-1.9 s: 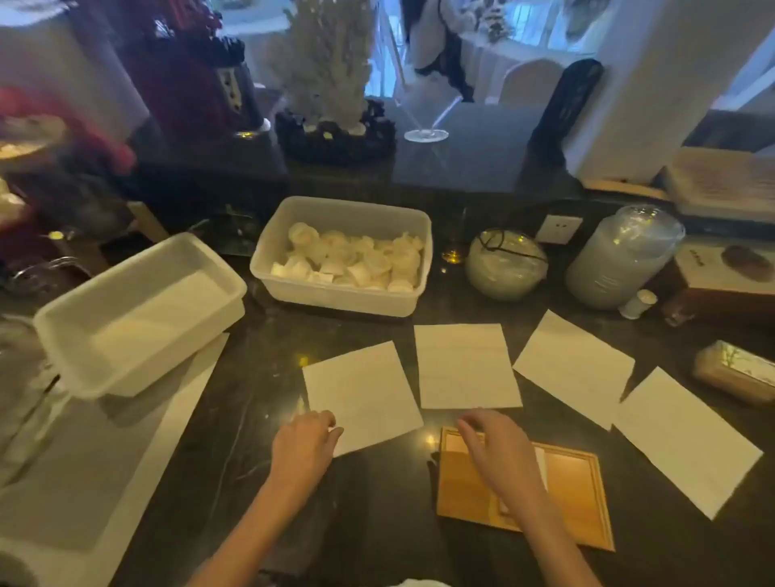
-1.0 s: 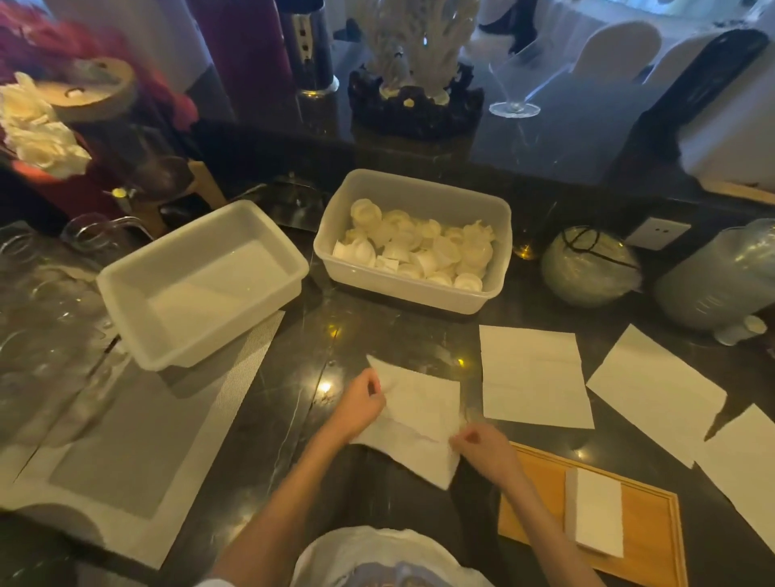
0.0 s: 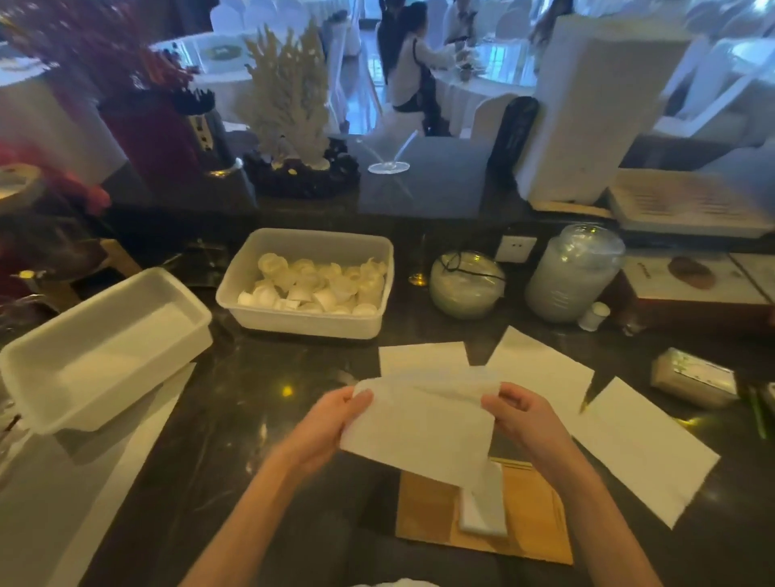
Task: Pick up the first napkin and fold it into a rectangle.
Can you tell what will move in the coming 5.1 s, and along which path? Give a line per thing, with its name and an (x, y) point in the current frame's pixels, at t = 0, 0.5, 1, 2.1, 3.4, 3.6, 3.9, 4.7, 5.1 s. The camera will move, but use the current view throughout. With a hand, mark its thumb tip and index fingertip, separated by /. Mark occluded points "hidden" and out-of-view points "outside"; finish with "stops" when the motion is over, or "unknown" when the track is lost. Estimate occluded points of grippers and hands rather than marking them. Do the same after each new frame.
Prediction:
white paper napkin: (424, 424) (502, 437) (515, 404) (508, 408) (553, 395) (555, 402) (555, 400) (547, 387) (538, 389)
left hand: (376, 387)/(388, 395) (457, 411)/(465, 407) (449, 394)/(459, 384) (522, 385)/(545, 350) (517, 340)/(525, 335) (519, 337)/(529, 337) (519, 334)/(531, 336) (513, 347)/(522, 343) (509, 360)/(530, 350)
right hand: (481, 396)/(472, 390) (563, 424)/(554, 397) (570, 395)/(567, 377) (531, 390)/(522, 348) (585, 356)/(568, 345) (589, 355)/(569, 348) (594, 356)/(568, 351) (570, 366)/(556, 362) (564, 370)/(561, 359)

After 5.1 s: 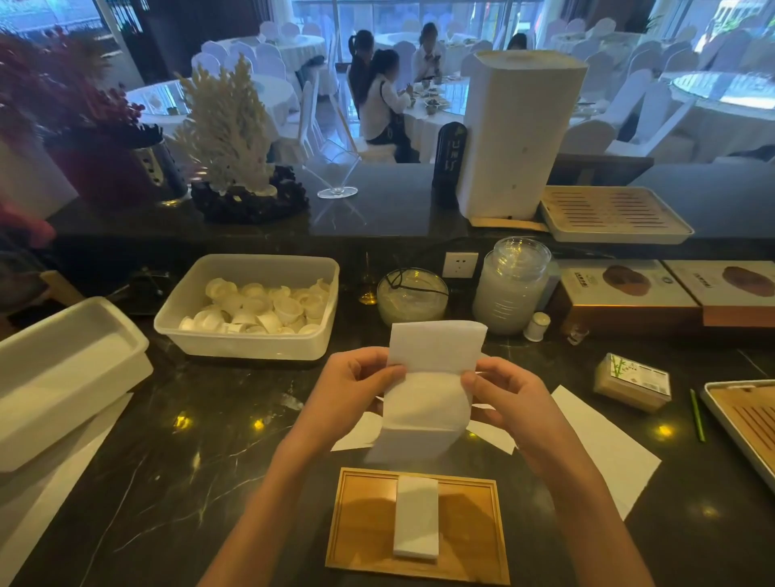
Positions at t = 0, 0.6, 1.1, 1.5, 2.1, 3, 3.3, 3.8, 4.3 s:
white paper napkin: (427, 392) (436, 402) (443, 403) (441, 404) (448, 388) (434, 383) (434, 389) (429, 390) (428, 395)
left hand: (402, 364)/(416, 353) (400, 360)/(409, 348) (409, 357)/(417, 341) (401, 354)/(415, 345) (400, 342)/(417, 341) (403, 357)/(402, 349) (404, 367)/(404, 358) (401, 363)/(399, 353) (399, 371)/(391, 350)
right hand: (461, 373)/(459, 362) (468, 352)/(465, 341) (468, 352)/(468, 339) (469, 356)/(464, 348) (466, 347)/(470, 326) (462, 367)/(463, 351) (465, 366)/(463, 355) (460, 371)/(460, 358) (457, 374)/(459, 356)

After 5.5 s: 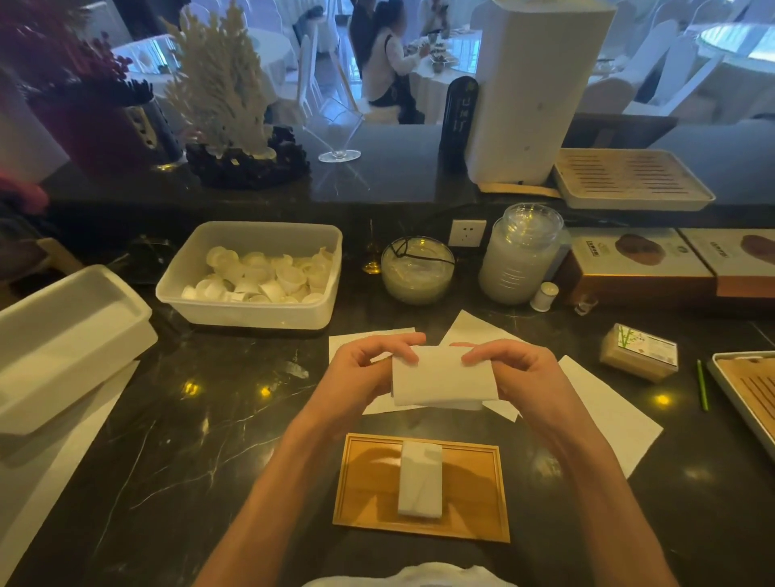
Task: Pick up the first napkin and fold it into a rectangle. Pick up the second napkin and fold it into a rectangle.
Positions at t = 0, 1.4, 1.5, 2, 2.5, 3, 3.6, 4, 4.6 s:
white paper napkin: (444, 376) (431, 400) (435, 415) (426, 468) (421, 476) (422, 479) stops
left hand: (412, 357)/(419, 355) (418, 384)/(415, 378) (419, 399)/(418, 397) (407, 456)/(403, 457) (404, 467)/(400, 465) (409, 476)/(399, 463) (418, 476)/(407, 466) (332, 388)/(337, 395) (356, 366)/(356, 367)
right hand: (470, 364)/(461, 360) (446, 395)/(448, 375) (450, 408)/(453, 392) (444, 459)/(443, 457) (438, 471)/(440, 466) (445, 460)/(420, 461) (447, 457)/(423, 467) (439, 387)/(435, 399) (422, 382)/(426, 386)

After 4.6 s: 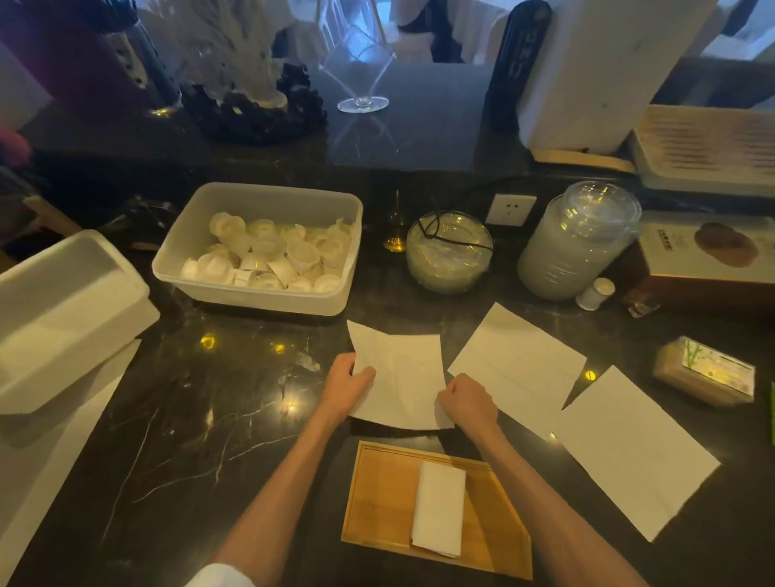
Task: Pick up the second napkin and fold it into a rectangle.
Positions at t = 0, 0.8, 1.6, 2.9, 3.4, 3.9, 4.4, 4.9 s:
white paper napkin: (400, 379) (454, 456) (479, 476) (499, 461) (472, 461) (473, 452) (509, 472) (519, 477)
left hand: (373, 369)/(373, 368) (364, 368)/(431, 393) (431, 428)/(435, 403) (490, 438)/(496, 414) (450, 412)/(455, 388) (445, 403)/(452, 386) (463, 412)/(466, 368) (476, 408)/(481, 391)
right hand: (446, 389)/(450, 392) (515, 409)/(504, 403) (535, 439)/(541, 416) (486, 414)/(475, 398) (510, 424)/(493, 413) (506, 402)/(501, 406) (534, 394)/(539, 382) (552, 385)/(551, 404)

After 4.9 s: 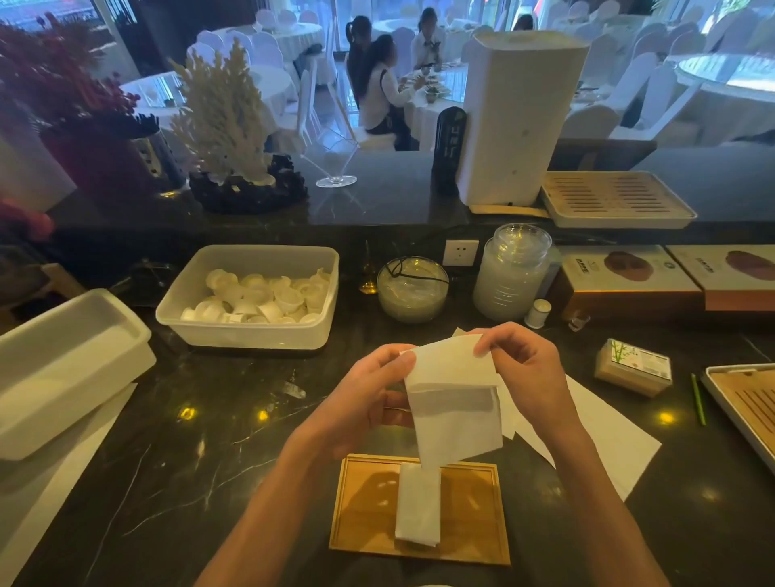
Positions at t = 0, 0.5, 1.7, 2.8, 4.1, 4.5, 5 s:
white paper napkin: (453, 398) (425, 404) (428, 395) (449, 390) (426, 407) (421, 460) (420, 499)
left hand: (419, 353)/(427, 353) (402, 366)/(406, 350) (404, 389)/(404, 346) (407, 372)/(418, 360) (407, 401)/(414, 405) (406, 450)/(410, 449) (403, 489)/(401, 487)
right hand: (478, 345)/(473, 350) (457, 375)/(454, 351) (445, 391)/(445, 366) (458, 376)/(456, 370) (444, 395)/(445, 388) (438, 451)/(435, 439) (436, 493)/(440, 483)

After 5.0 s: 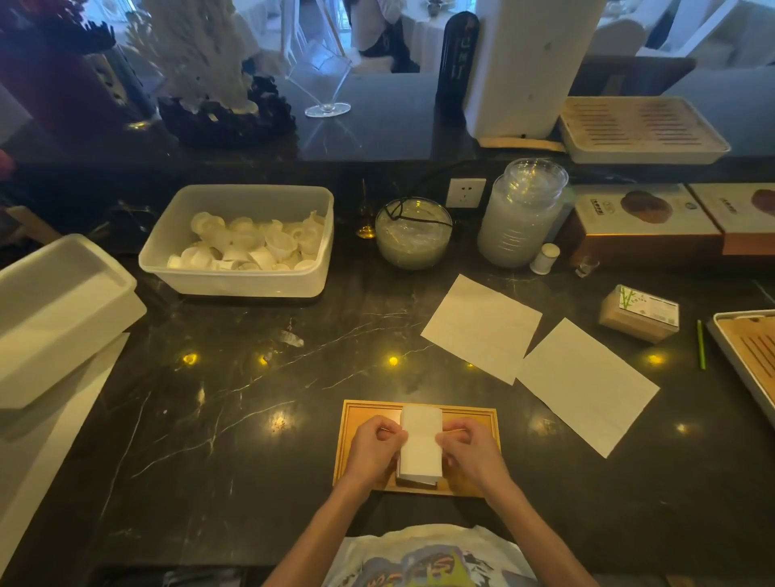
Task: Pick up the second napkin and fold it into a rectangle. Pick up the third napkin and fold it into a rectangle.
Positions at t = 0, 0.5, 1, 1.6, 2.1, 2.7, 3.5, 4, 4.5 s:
white paper napkin: (482, 328) (482, 328) (482, 328) (482, 328) (482, 328) (445, 322) (419, 363) (443, 389) (450, 377)
left hand: (404, 433)/(402, 432) (408, 434)/(414, 428) (416, 431)/(404, 410) (414, 355)/(421, 362) (437, 326)/(418, 320) (396, 290)/(427, 294) (399, 319)/(394, 296) (406, 361)/(404, 333) (398, 346)/(400, 338)
right hand: (437, 437)/(441, 428) (448, 420)/(421, 422) (445, 417)/(424, 418) (488, 373)/(480, 373) (518, 335)/(527, 342) (485, 339)/(477, 343) (450, 352)/(453, 324) (481, 345)/(495, 318) (506, 357)/(511, 342)

